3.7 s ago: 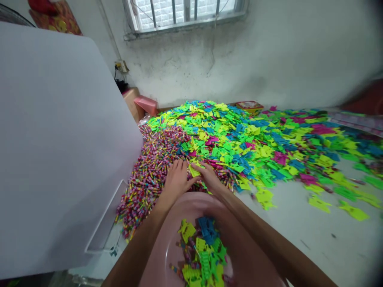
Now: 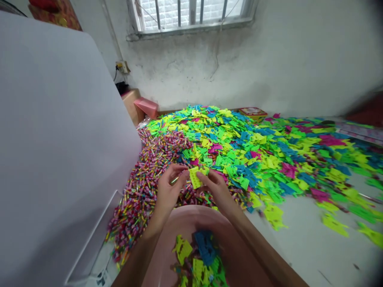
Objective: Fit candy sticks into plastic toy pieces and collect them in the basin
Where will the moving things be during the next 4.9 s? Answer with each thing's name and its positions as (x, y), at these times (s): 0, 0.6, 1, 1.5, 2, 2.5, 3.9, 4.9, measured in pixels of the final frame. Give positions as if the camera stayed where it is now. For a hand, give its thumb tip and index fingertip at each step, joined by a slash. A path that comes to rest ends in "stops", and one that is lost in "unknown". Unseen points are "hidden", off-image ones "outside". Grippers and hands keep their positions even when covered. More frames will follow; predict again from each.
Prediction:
left hand: (189, 171)/(187, 170) (185, 168)/(186, 172) (188, 169)/(186, 172) (189, 175)/(188, 179) (191, 177)/(190, 173) (198, 187)/(190, 178) (189, 179)/(193, 174) (190, 176)/(191, 174)
right hand: (196, 173)/(197, 178) (197, 176)/(204, 186) (198, 174)/(200, 182) (200, 175)/(200, 182) (197, 171)/(201, 179) (197, 174)/(202, 182) (201, 169)/(191, 173) (194, 174)/(194, 170)

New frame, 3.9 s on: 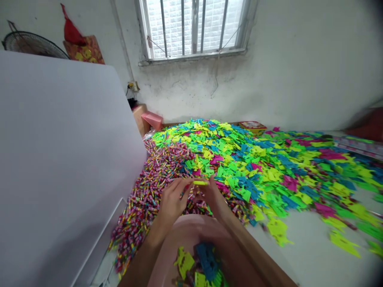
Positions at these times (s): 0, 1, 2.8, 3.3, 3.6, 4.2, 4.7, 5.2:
yellow plastic toy piece: (200, 183) (201, 182) hidden hidden hidden (197, 198) (196, 198) (196, 195)
right hand: (203, 178)/(193, 181) (196, 183)/(196, 179) unknown

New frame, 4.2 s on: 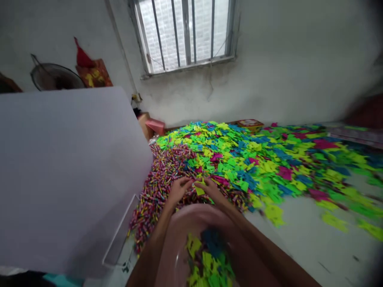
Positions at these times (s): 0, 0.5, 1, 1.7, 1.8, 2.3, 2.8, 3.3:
yellow plastic toy piece: (199, 189) (199, 189) (198, 186) (199, 187) (199, 187) (199, 185) (200, 180) (197, 181)

